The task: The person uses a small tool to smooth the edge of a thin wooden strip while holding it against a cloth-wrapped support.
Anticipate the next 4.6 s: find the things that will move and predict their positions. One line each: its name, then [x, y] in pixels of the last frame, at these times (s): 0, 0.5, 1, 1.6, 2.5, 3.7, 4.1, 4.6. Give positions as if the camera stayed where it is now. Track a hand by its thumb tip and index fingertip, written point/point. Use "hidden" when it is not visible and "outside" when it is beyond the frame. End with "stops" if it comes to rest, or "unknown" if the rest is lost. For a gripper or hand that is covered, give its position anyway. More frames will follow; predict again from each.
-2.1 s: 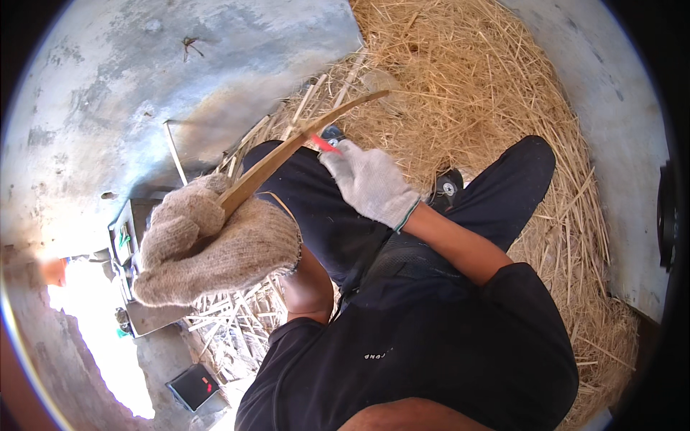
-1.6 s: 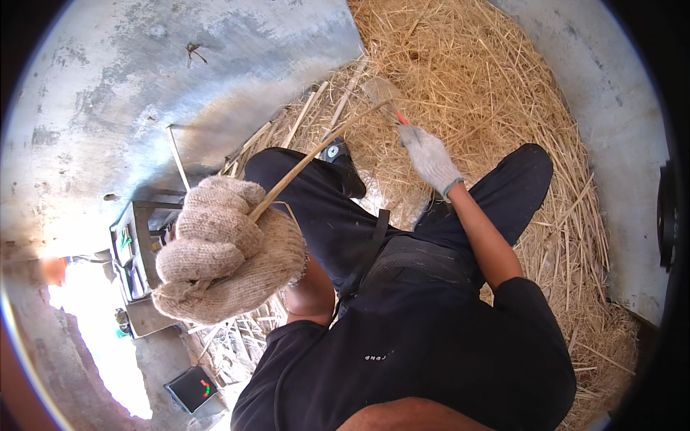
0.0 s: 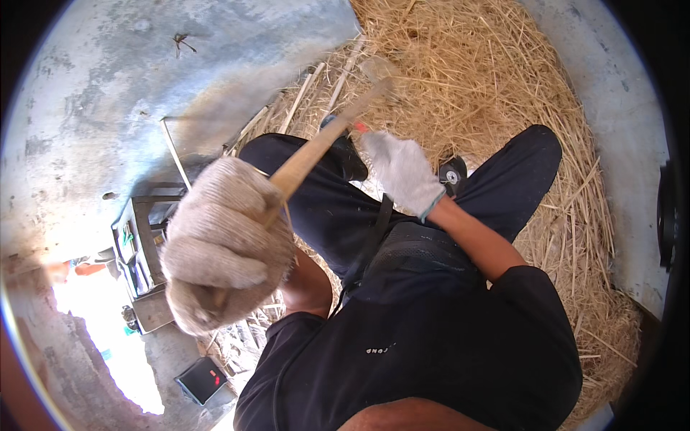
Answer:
thin bamboo strip: [321, 143] [325, 134] [303, 139] [306, 131] [328, 84] [322, 110] [309, 111] [326, 130]
red utility knife: [361, 127] [354, 152] [343, 110] [372, 81] [369, 70] [436, 109] [360, 91] [342, 116]
left hand: [229, 327]/[268, 281] [223, 317]/[264, 278] [222, 291]/[232, 259] [150, 249]/[198, 239] [98, 206]/[169, 177] [125, 235]/[179, 238] [113, 281]/[170, 218] [190, 306]/[206, 214]
right hand: [370, 143]/[373, 146] [366, 161]/[366, 167] [350, 129]/[361, 133] [370, 85]/[381, 99] [379, 77]/[370, 107] [433, 105]/[437, 118] [370, 108]/[374, 125] [349, 135]/[358, 134]

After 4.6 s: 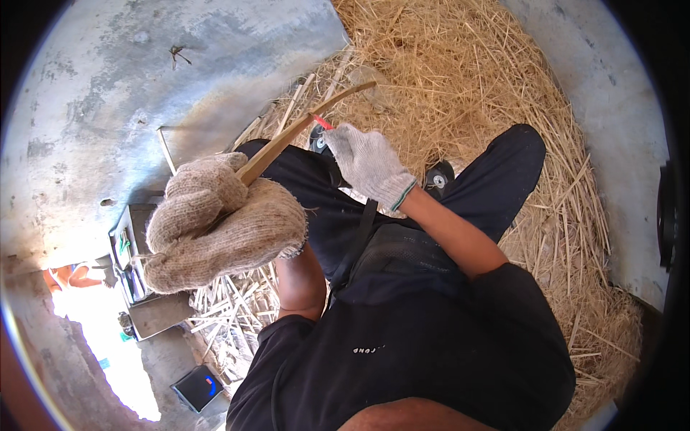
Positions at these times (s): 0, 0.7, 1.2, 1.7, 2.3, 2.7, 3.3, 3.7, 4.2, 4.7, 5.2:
thin bamboo strip: [293, 130] [283, 144] [314, 156] [304, 144] [306, 138] [305, 151] [323, 138] [321, 142] [325, 139] [334, 139] [314, 141]
red utility knife: [322, 123] [338, 130] [393, 137] [320, 158] [319, 155] [358, 120] [385, 132] [333, 181] [360, 150] [391, 139] [344, 150]
left hand: [174, 285]/[191, 203] [157, 270]/[206, 213] [201, 308]/[237, 223] [175, 298]/[219, 200] [187, 293]/[256, 227] [195, 299]/[257, 249] [249, 291]/[291, 260] [234, 298]/[283, 262] [230, 290]/[276, 264] [257, 318]/[290, 280] [226, 272]/[261, 254]
right hand: [329, 140]/[338, 139] [352, 164]/[355, 161] [384, 142]/[392, 145] [327, 178]/[329, 177] [328, 177]/[335, 175] [359, 138]/[364, 143] [385, 145]/[393, 147] [346, 203]/[345, 192] [364, 168]/[363, 169] [392, 152]/[397, 149] [346, 173]/[354, 169]

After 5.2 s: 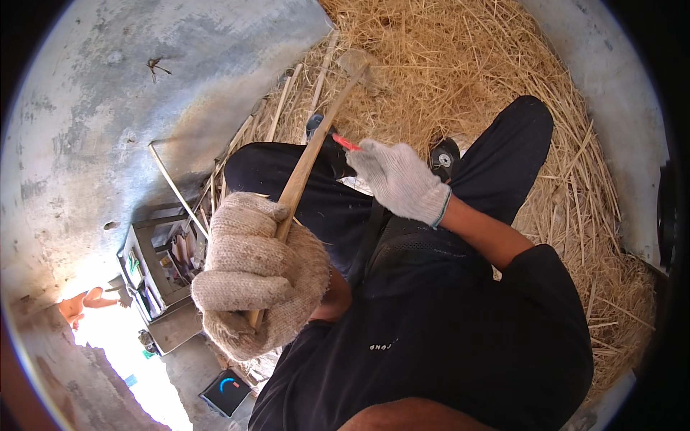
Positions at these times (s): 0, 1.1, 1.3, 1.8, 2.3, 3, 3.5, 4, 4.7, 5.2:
thin bamboo strip: [313, 149] [288, 141] [274, 150] [271, 149] [322, 152] [291, 182] [315, 186] [336, 169] [307, 170] [323, 156]
red utility knife: [345, 143] [325, 127] [329, 109] [370, 85] [351, 89] [359, 69] [377, 97] [390, 120] [334, 138] [348, 143]
left hand: [237, 315]/[271, 284] [181, 299]/[232, 275] [216, 296]/[253, 280] [158, 283]/[217, 248] [215, 314]/[258, 268] [157, 314]/[166, 279] [178, 303]/[207, 272] [178, 342]/[194, 281] [158, 339]/[230, 307] [170, 345]/[257, 318]
right hand: [350, 168]/[358, 162] [333, 144]/[338, 142] [339, 114]/[347, 115] [369, 100]/[370, 120] [348, 94]/[362, 106] [367, 90]/[363, 99] [376, 110]/[381, 115] [384, 119]/[394, 128] [350, 158]/[353, 152] [367, 158]/[369, 163]

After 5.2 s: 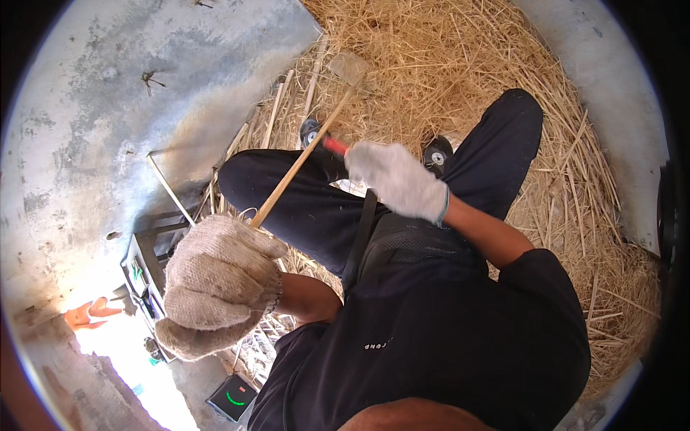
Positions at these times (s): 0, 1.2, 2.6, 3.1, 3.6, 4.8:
thin bamboo strip: [301, 161] [300, 173] [269, 185] [266, 199] [274, 197] [292, 185]
red utility knife: [335, 147] [333, 184] [334, 127] [320, 175] [325, 171] [362, 93]
left hand: [165, 338]/[244, 313] [215, 336]/[268, 302] [150, 272]/[183, 235] [169, 295]/[202, 244] [183, 302]/[217, 246] [216, 319]/[240, 250]
right hand: [353, 160]/[357, 165] [345, 197]/[353, 189] [348, 147]/[350, 144] [327, 202]/[337, 192] [344, 203]/[346, 204] [362, 101]/[374, 106]

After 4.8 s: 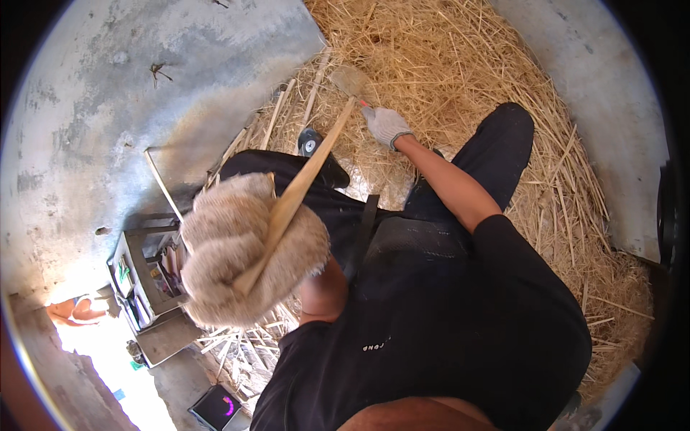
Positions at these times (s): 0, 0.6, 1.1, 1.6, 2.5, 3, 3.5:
thin bamboo strip: [316, 162] [295, 151] [293, 128] [279, 144] [282, 144] [287, 139] [266, 142]
red utility knife: [362, 103] [345, 109] [348, 99] [312, 150] [401, 111] [305, 171] [317, 124]
left hand: [226, 295]/[254, 226] [173, 278]/[220, 249] [144, 270]/[205, 244] [186, 284]/[239, 261] [209, 308]/[251, 273] [223, 310]/[251, 275] [212, 293]/[233, 269]
right hand: [362, 111]/[373, 117] [350, 117]/[356, 120] [352, 103]/[355, 118] [324, 171]/[326, 162] [399, 113]/[412, 120] [322, 178]/[329, 176] [322, 127]/[343, 129]

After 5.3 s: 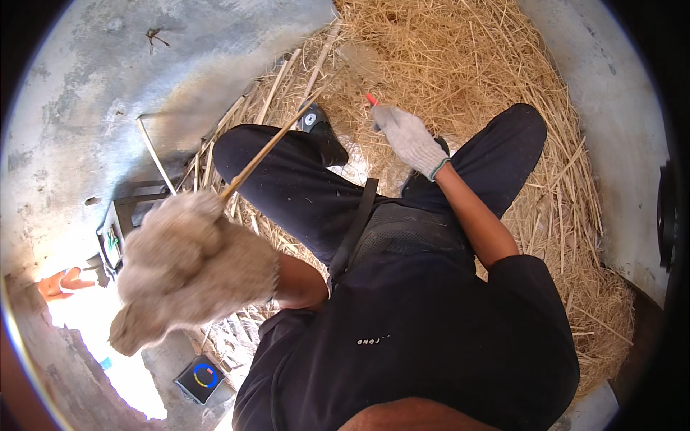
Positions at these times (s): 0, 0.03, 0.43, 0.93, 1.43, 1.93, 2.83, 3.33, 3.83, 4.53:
thin bamboo strip: [275, 140] [272, 146] [266, 151] [249, 162] [247, 166] [251, 156] [276, 144] [259, 129] [258, 124] [269, 130]
red utility knife: [372, 100] [373, 97] [359, 109] [350, 106] [381, 98] [324, 113] [381, 99] [291, 141] [348, 84] [361, 85]
left hand: [141, 336]/[194, 282] [127, 341]/[185, 295] [91, 314]/[152, 283] [99, 311]/[151, 276] [107, 338]/[175, 310] [127, 310]/[175, 293] [127, 310]/[177, 285] [112, 268]/[150, 260] [102, 263]/[141, 260] [109, 322]/[161, 279]
right hand: [372, 118]/[379, 126] [374, 113]/[380, 122] [364, 130]/[363, 142] [352, 116]/[366, 125] [378, 129]/[372, 134] [339, 131]/[347, 128] [375, 106]/[382, 107] [309, 155]/[317, 150] [347, 94]/[354, 102] [358, 91]/[373, 100]

